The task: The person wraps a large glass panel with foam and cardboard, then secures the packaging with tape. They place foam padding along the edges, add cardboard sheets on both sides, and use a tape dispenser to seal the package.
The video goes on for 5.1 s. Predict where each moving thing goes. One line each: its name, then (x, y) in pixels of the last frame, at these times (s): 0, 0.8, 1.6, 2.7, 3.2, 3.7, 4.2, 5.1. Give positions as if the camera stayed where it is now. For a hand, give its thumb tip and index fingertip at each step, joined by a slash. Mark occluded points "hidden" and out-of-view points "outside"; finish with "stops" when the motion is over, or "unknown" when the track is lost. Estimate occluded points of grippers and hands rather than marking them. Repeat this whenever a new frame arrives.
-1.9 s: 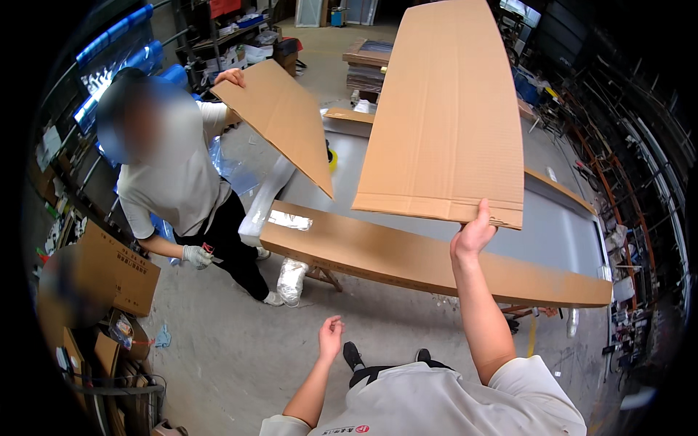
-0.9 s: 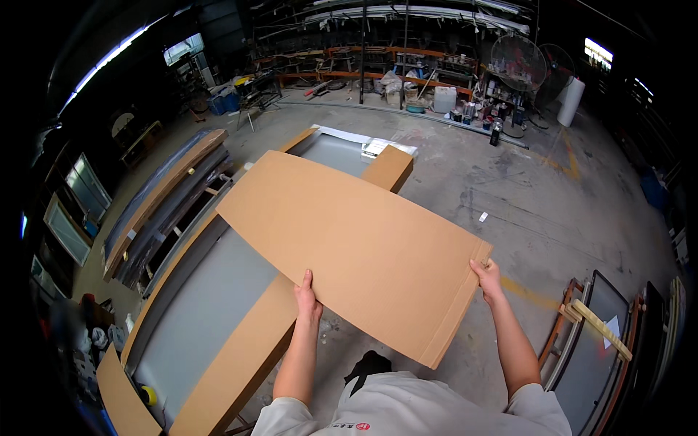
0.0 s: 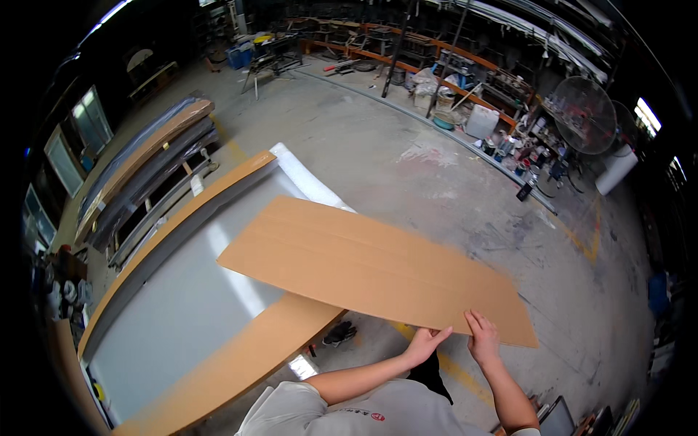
folded brown cardboard sheet: (376, 267) (408, 165) (367, 148) (332, 223) (337, 224) (324, 205) (317, 204) (282, 167)
left hand: (448, 329)/(448, 321) (433, 135)/(433, 128) (394, 186)/(391, 191) (375, 242)/(367, 252) (376, 240)/(360, 252) (384, 242)/(367, 252) (389, 256)/(378, 250) (264, 159)/(267, 170)
right hand: (471, 333)/(469, 313) (515, 147)/(512, 145) (347, 116)/(342, 112) (284, 187)/(277, 180) (286, 185)/(278, 180) (293, 155)/(291, 151) (294, 167)/(295, 177) (291, 173)/(299, 177)

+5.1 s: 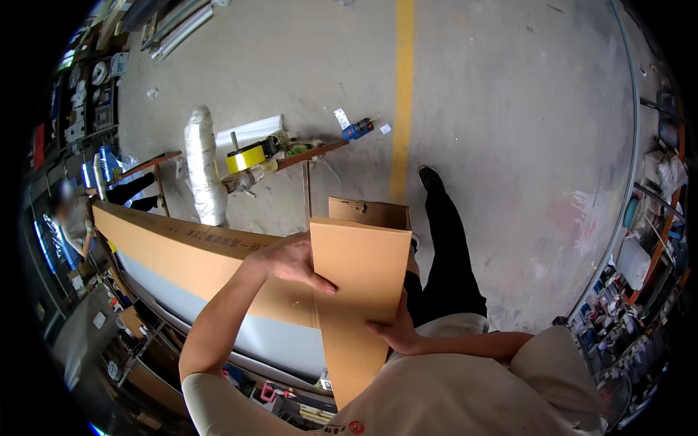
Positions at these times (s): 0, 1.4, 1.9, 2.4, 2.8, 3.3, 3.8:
folded brown cardboard sheet: (358, 316) (357, 323) (373, 292) (371, 282) (375, 279) (348, 326) (360, 322)
left hand: (331, 297)/(344, 254) (337, 290)/(358, 243) (325, 291)/(340, 253) (314, 283)/(340, 256) (330, 295)/(339, 251) (339, 288)/(356, 243) (349, 280)/(362, 239)
right hand: (365, 324)/(394, 279) (398, 297)/(398, 272) (389, 322)/(381, 295) (410, 265)/(374, 262) (410, 283)/(392, 271) (347, 156)/(348, 134) (375, 235)/(372, 189)

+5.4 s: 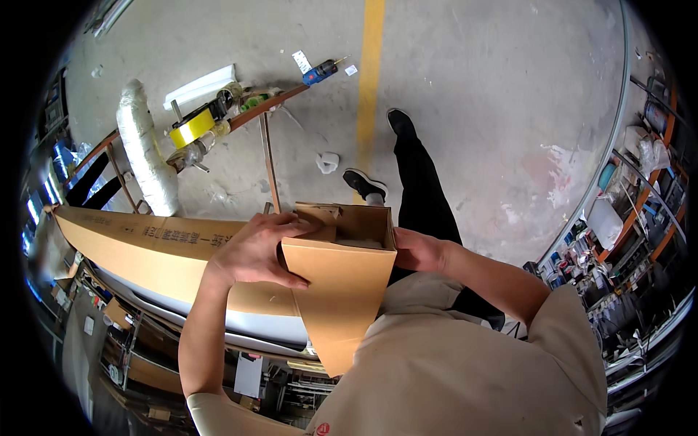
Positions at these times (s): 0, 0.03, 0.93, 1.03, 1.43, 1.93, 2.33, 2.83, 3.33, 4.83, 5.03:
folded brown cardboard sheet: (340, 305) (341, 306) (337, 308) (337, 309) (336, 312) (337, 318) (335, 329) (332, 332) (341, 315) (324, 327) (333, 325)
black dispenser with yellow tape: (197, 123) (197, 123) (197, 123) (197, 123) (197, 123) (197, 123) (197, 123) (197, 123) (197, 123) (220, 122) (218, 121)
left hand: (304, 286)/(314, 231) (304, 286)/(314, 230) (304, 285)/(312, 222) (305, 284)/(314, 217) (304, 284)/(307, 209) (313, 283)/(316, 224) (321, 280)/(325, 224) (337, 269)/(325, 222) (344, 259)/(330, 216) (347, 266)/(335, 238) (349, 265)/(335, 238)
right hand: (383, 236)/(362, 240) (382, 237)/(363, 239) (367, 248)/(361, 217) (364, 248)/(358, 218) (365, 248)/(357, 220) (366, 244)/(353, 232) (355, 274)/(342, 236) (360, 272)/(358, 214) (376, 213)/(370, 200) (198, 114)/(212, 114) (186, 110)/(195, 107)

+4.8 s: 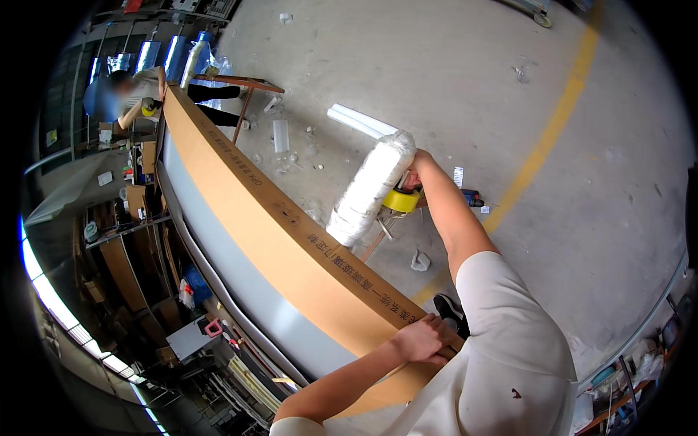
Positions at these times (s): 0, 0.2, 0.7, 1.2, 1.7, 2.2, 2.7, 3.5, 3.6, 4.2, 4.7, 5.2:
folded brown cardboard sheet: (398, 387) (403, 388) (405, 380) (411, 381) (401, 385) (397, 385) (397, 387) (395, 383) (391, 387) (408, 403) (385, 387) (385, 377)
black dispenser with yellow tape: (404, 196) (405, 196) (477, 176) (476, 402) (439, 376) (458, 361) (479, 303) (502, 313) (506, 314) (525, 321) (496, 314) (346, 384)
left hand: (443, 360)/(444, 339) (443, 359)/(443, 339) (451, 358)/(448, 334) (455, 349)/(445, 337) (447, 343)/(443, 335) (439, 343)/(444, 335) (434, 350)/(446, 337) (473, 375)/(463, 344) (470, 375)/(463, 346) (465, 370)/(460, 344) (428, 383)/(418, 361) (365, 393)/(365, 403)
right hand: (390, 173)/(399, 182) (386, 163)/(391, 165) (496, 152)/(495, 141) (508, 401)/(501, 368) (450, 389)/(447, 373) (470, 369)/(474, 350) (487, 306)/(490, 291) (433, 326)/(425, 320) (439, 317)/(433, 307) (536, 306)/(524, 307) (513, 288)/(504, 284) (378, 368)/(355, 350)

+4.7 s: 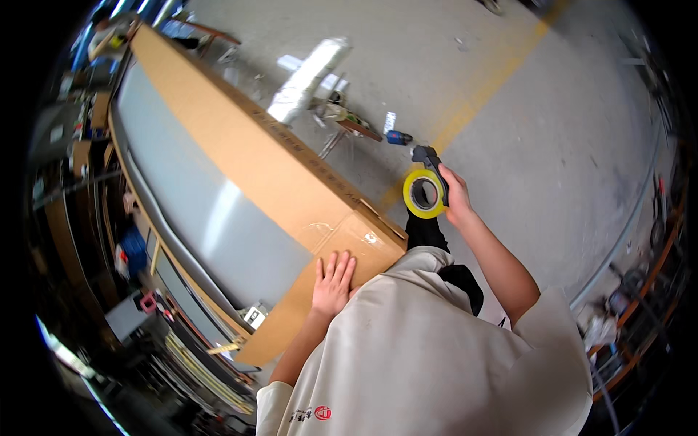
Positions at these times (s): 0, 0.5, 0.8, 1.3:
folded brown cardboard sheet: (314, 292) (314, 296) (296, 306) (284, 320)
black dispenser with yellow tape: (426, 185) (272, 227) (232, 276) (216, 338)
left hand: (362, 289)/(349, 259) (294, 319)/(295, 337) (276, 335)/(282, 325) (281, 334)/(292, 330)
right hand: (441, 167)/(432, 168) (307, 221)/(284, 190) (264, 253)/(235, 258) (212, 324)/(200, 322)

